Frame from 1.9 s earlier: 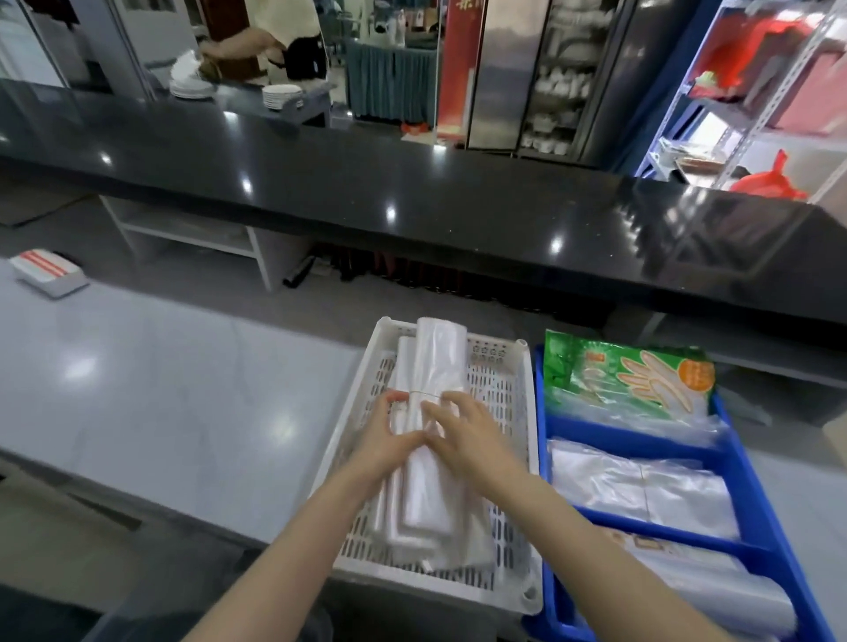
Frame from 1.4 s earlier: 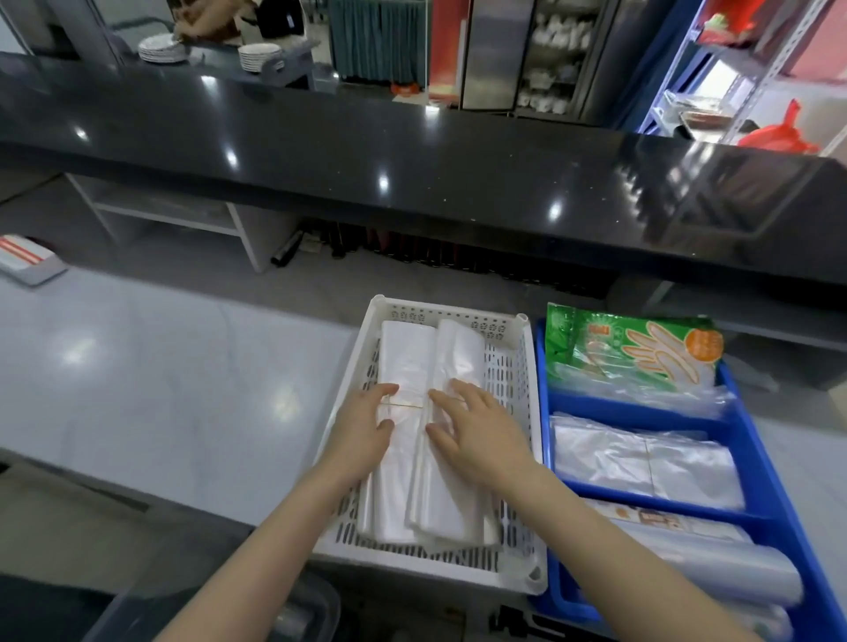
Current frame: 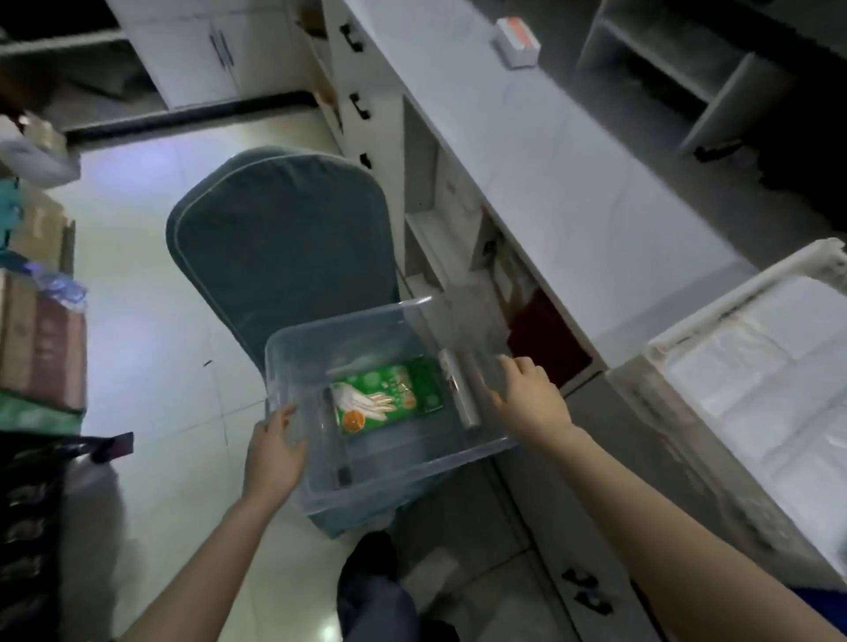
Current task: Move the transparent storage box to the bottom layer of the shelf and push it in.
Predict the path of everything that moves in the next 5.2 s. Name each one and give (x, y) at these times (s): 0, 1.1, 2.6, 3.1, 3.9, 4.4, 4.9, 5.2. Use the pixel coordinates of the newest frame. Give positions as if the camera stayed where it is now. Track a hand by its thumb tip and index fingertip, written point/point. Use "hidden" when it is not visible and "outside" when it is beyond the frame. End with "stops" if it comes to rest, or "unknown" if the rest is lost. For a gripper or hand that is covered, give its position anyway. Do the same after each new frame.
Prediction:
transparent storage box: (390, 404) (368, 436) hidden hidden outside outside outside outside
left hand: (306, 440)/(296, 411) (257, 415)/(249, 381) unknown
right hand: (489, 388)/(500, 356) (497, 435)/(505, 403) unknown

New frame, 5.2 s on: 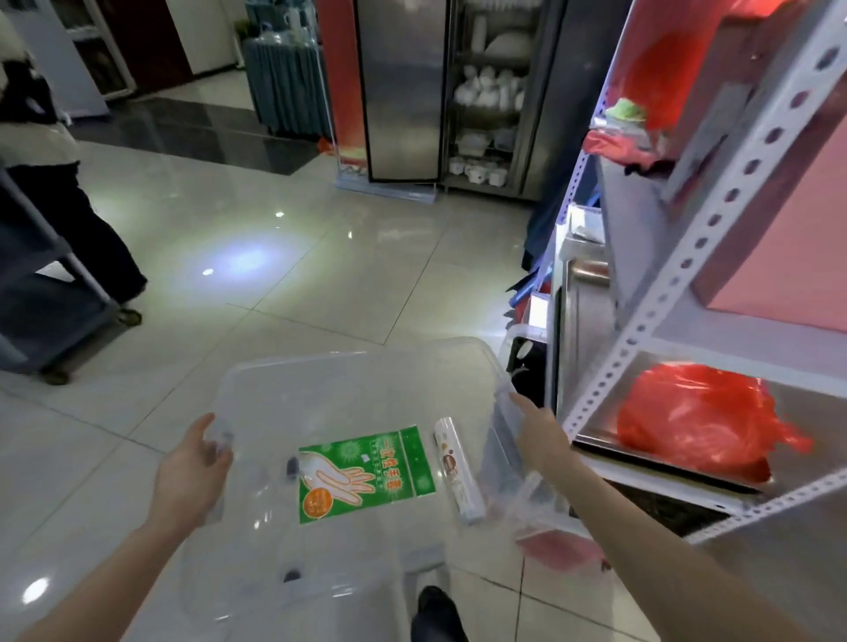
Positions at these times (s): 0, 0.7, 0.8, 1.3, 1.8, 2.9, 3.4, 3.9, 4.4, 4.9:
transparent storage box: (364, 483) (390, 259) (400, 244) (448, 219) (475, 218) (475, 313) (467, 300) stops
transparent box lid: hidden (524, 379) (524, 379) (524, 379) (524, 379) (524, 379) (524, 379) (528, 347) (495, 324) (489, 330)
left hand: (227, 448)/(208, 419) (321, 234)/(317, 221) (338, 222)/(335, 209) (418, 198)/(425, 188) (473, 208)/(488, 203) (490, 302)/(506, 300) (506, 302)/(517, 303) (499, 300)/(512, 298) (493, 291)/(506, 279) (493, 299)/(502, 291)
right hand: (524, 427)/(512, 390) (486, 270)/(483, 254) (490, 264)/(490, 249) (502, 267)/(514, 260) (485, 280)/(506, 280) (461, 367)/(477, 368) (492, 344)/(497, 358) (496, 324)/(494, 323) (457, 307)/(462, 301) (437, 311)/(441, 310)

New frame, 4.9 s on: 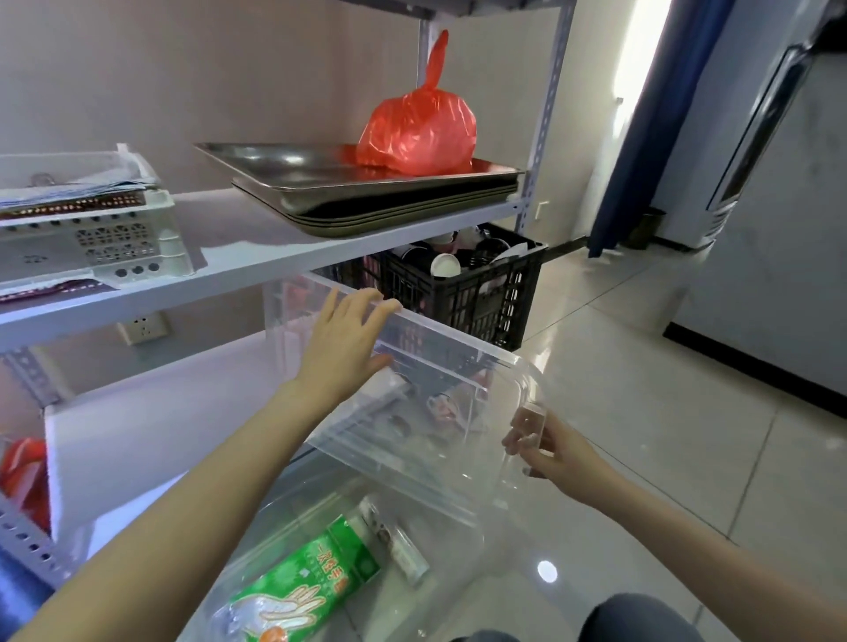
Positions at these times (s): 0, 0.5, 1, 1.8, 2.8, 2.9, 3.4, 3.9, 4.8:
transparent storage box: (331, 563) (331, 563) (331, 563) (331, 563) (319, 602) (319, 601) (320, 599) (322, 603) (309, 486)
transparent box lid: (404, 394) (385, 406) (347, 482) (326, 580) (323, 593) (322, 592) (322, 591) (324, 592) (310, 431)
left hand: (385, 357)/(391, 304) (390, 424)/(388, 398) (388, 538)/(370, 499) outside outside outside outside outside (92, 540)/(40, 496)
right hand: (520, 436)/(513, 425) (543, 413)/(538, 383) (496, 449)/(496, 430) (470, 531)/(456, 488) (428, 492)/(430, 480) (426, 492)/(428, 482) (421, 497)/(426, 475) (429, 505)/(431, 476) (447, 358)/(443, 337)

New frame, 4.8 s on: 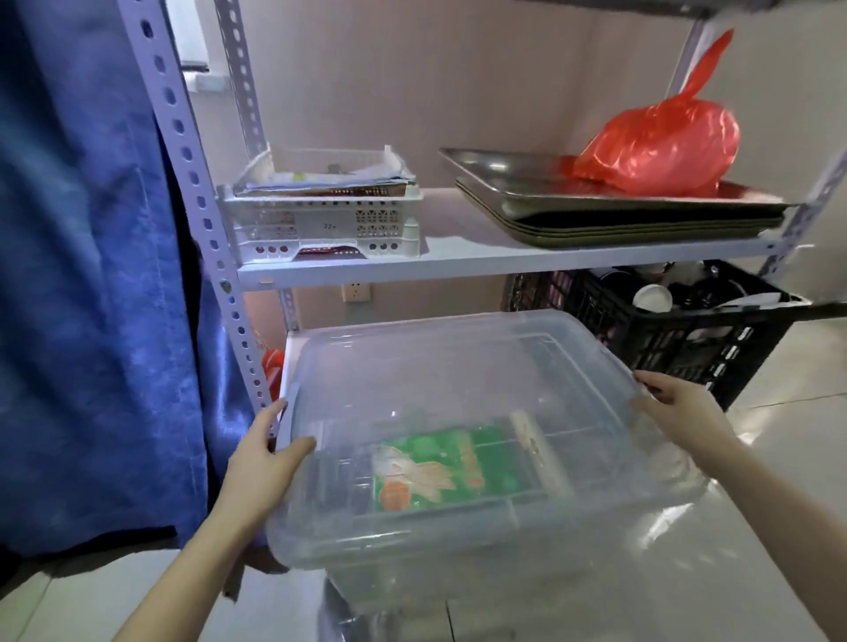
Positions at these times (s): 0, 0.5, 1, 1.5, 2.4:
transparent storage box: (474, 470) (440, 398) (439, 377) (455, 348) (472, 332)
transparent box lid: (470, 421) (438, 354) (430, 329) (440, 304) (451, 296)
left hand: (312, 439)/(293, 394) (312, 362)/(300, 331) (392, 399)/(375, 375) (359, 370)/(392, 322) (429, 337)/(418, 302)
right hand: (632, 400)/(632, 375) (578, 356)/(580, 332) (550, 317)/(547, 303) (510, 338)/(503, 304) (517, 335)/(509, 303)

